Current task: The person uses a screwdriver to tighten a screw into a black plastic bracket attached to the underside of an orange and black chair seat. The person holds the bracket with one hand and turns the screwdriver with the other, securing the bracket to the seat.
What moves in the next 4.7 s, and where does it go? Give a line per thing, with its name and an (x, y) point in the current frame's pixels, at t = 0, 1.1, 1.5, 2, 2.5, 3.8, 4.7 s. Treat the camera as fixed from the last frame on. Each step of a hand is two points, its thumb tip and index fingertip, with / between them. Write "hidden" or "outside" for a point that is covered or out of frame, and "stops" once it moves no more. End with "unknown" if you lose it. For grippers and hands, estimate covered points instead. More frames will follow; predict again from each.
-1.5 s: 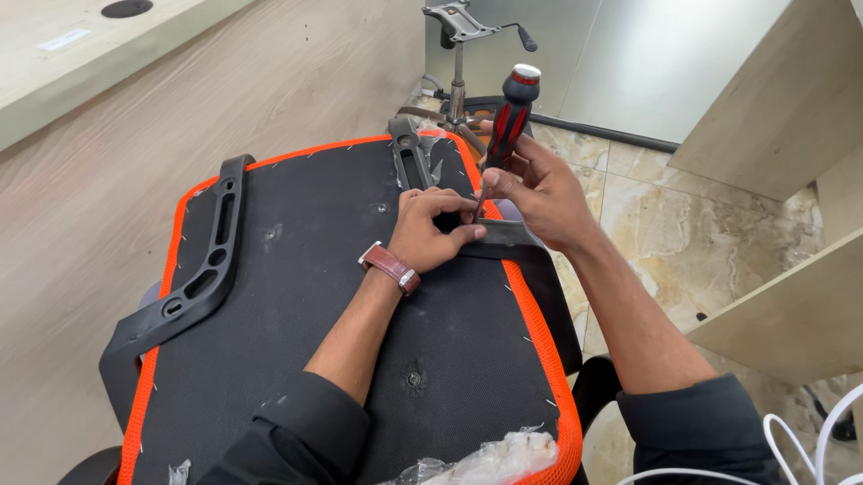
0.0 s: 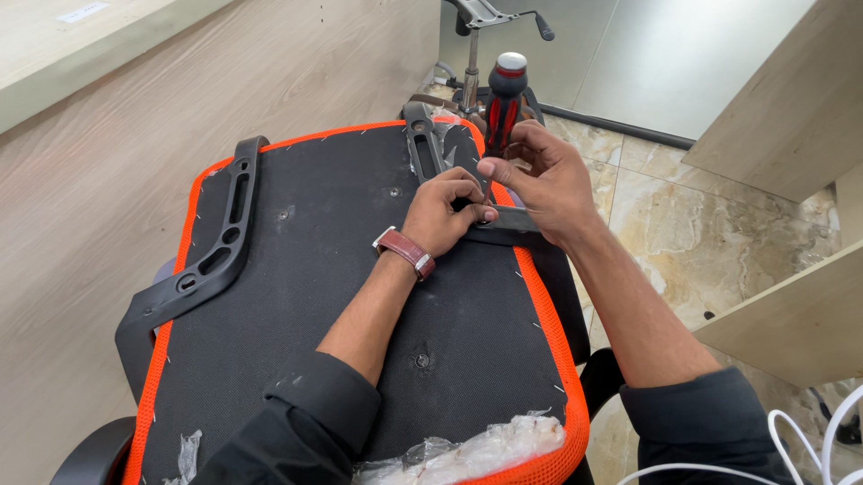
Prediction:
right hand: (483, 167)/(492, 142) (496, 163)/(500, 118) (501, 165)/(501, 117) (487, 166)/(482, 127) (479, 168)/(483, 134) (490, 170)/(496, 143) (498, 160)/(501, 114)

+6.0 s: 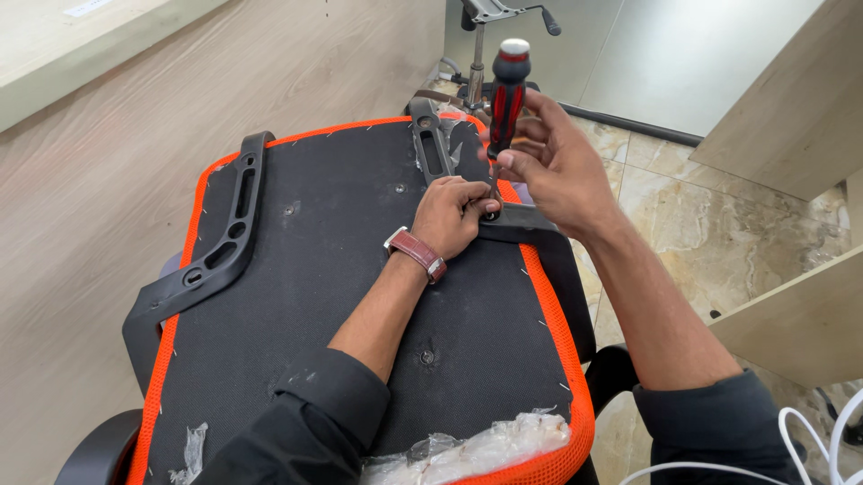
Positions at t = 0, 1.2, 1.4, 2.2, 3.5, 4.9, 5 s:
red and black screwdriver: (504, 116) (518, 119) (513, 118) (518, 116) (515, 118) (533, 121) (530, 120)
left hand: (491, 198)/(490, 202) (502, 202)/(492, 199) (498, 201)/(493, 202) (503, 206)/(486, 204) stops
right hand: (506, 158)/(514, 97) (486, 166)/(499, 128) (495, 171)/(503, 120) (478, 169)/(500, 132) (485, 169)/(492, 132) (502, 171)/(512, 130) (495, 174)/(509, 141)

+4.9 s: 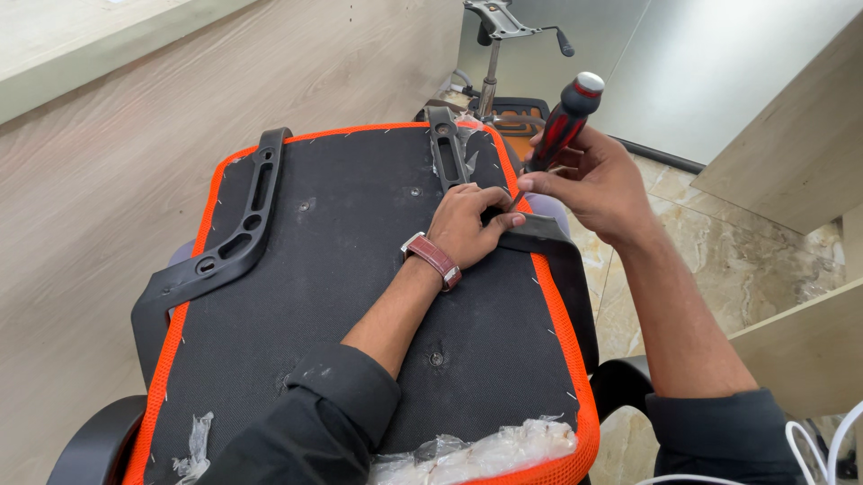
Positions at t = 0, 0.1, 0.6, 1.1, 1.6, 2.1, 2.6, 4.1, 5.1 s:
red and black screwdriver: (556, 135) (552, 133) (531, 146) (534, 141) (548, 131) (552, 133) (561, 137) (570, 142) (578, 141)
right hand: (523, 181)/(534, 142) (514, 184)/(530, 153) (500, 192)/(510, 160) (505, 197)/(512, 159) (515, 184)/(522, 141) (519, 187)/(530, 143) (529, 181)/(528, 139) (540, 180)/(537, 143) (553, 179)/(544, 130)

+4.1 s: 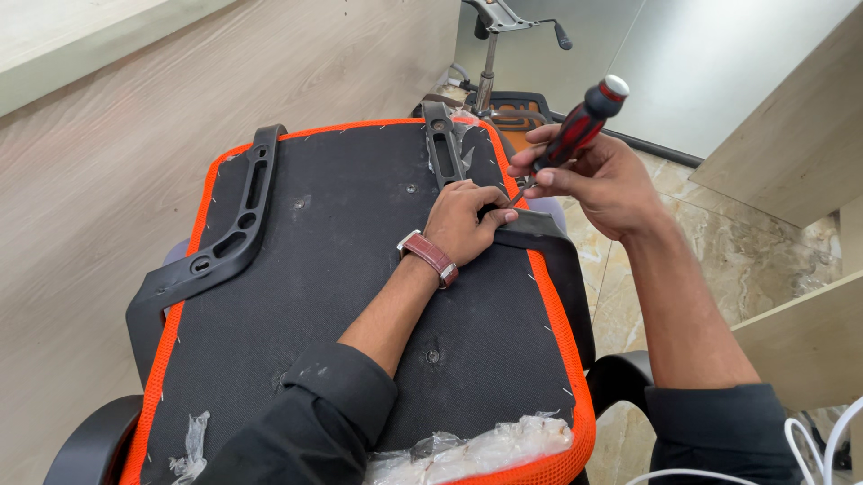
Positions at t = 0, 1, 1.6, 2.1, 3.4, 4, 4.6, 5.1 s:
red and black screwdriver: (569, 137) (577, 136) (557, 124) (565, 131) (575, 133) (548, 127) (569, 128) (575, 131)

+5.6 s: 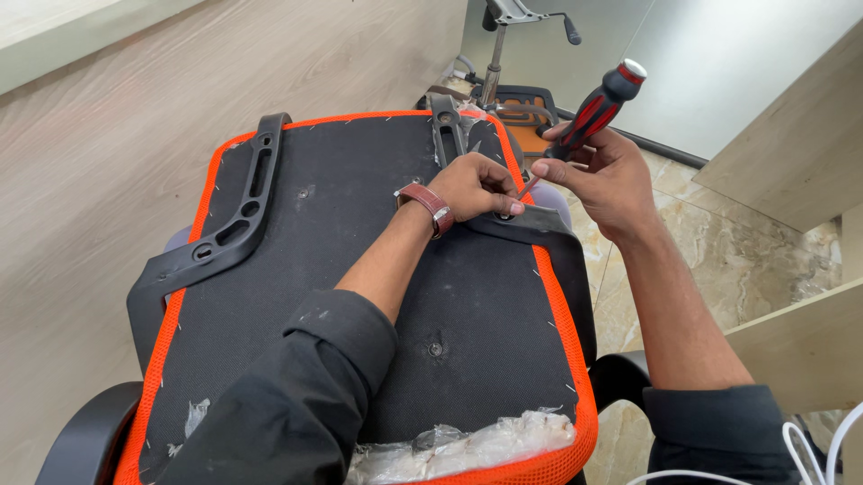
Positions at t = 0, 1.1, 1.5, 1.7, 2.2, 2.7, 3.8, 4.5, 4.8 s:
red and black screwdriver: (585, 124) (566, 110) (579, 121) (569, 119) (581, 125) (588, 121) (548, 107) (555, 104) (538, 103)
right hand: (538, 170)/(551, 138) (548, 161)/(547, 119) (537, 174)/(539, 140) (544, 171)/(545, 133) (540, 175)/(545, 142) (552, 163)/(547, 129) (523, 174)/(524, 156) (511, 171)/(522, 165) (516, 171)/(514, 162)

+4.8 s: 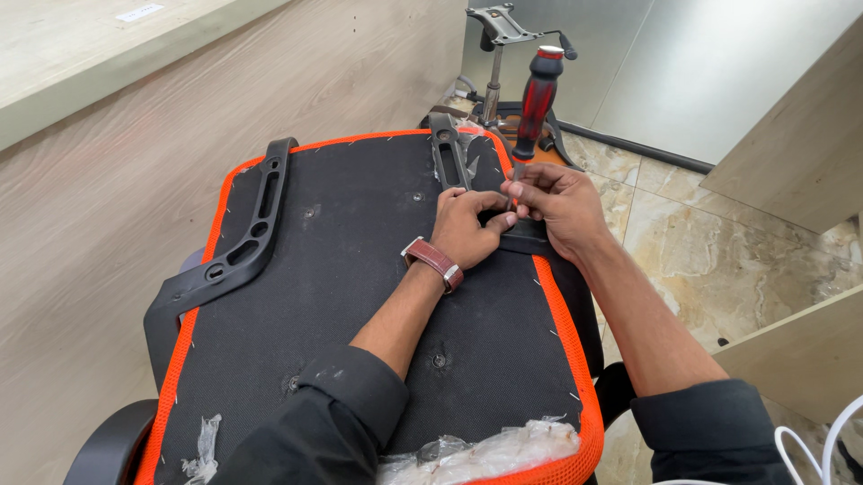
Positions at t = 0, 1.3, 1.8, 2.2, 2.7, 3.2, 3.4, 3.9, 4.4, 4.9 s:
red and black screwdriver: (531, 121) (551, 125) (547, 122) (543, 120) (548, 122) (548, 120) (558, 128) (547, 123) (544, 125) (551, 127)
left hand: (510, 218)/(511, 216) (522, 213)/(510, 189) (519, 203)/(515, 197) (526, 208)/(517, 197) (526, 212)/(515, 199) (524, 212)/(513, 199) (522, 206)/(519, 197) (520, 210)/(514, 200) stops
right hand: (513, 187)/(511, 178) (515, 179)/(527, 158) (517, 175)/(522, 162) (522, 177)/(523, 163) (515, 181)/(522, 170) (514, 180)/(522, 165) (522, 175)/(527, 157) (516, 179)/(525, 157) (516, 183)/(527, 161) (523, 179)/(537, 154)

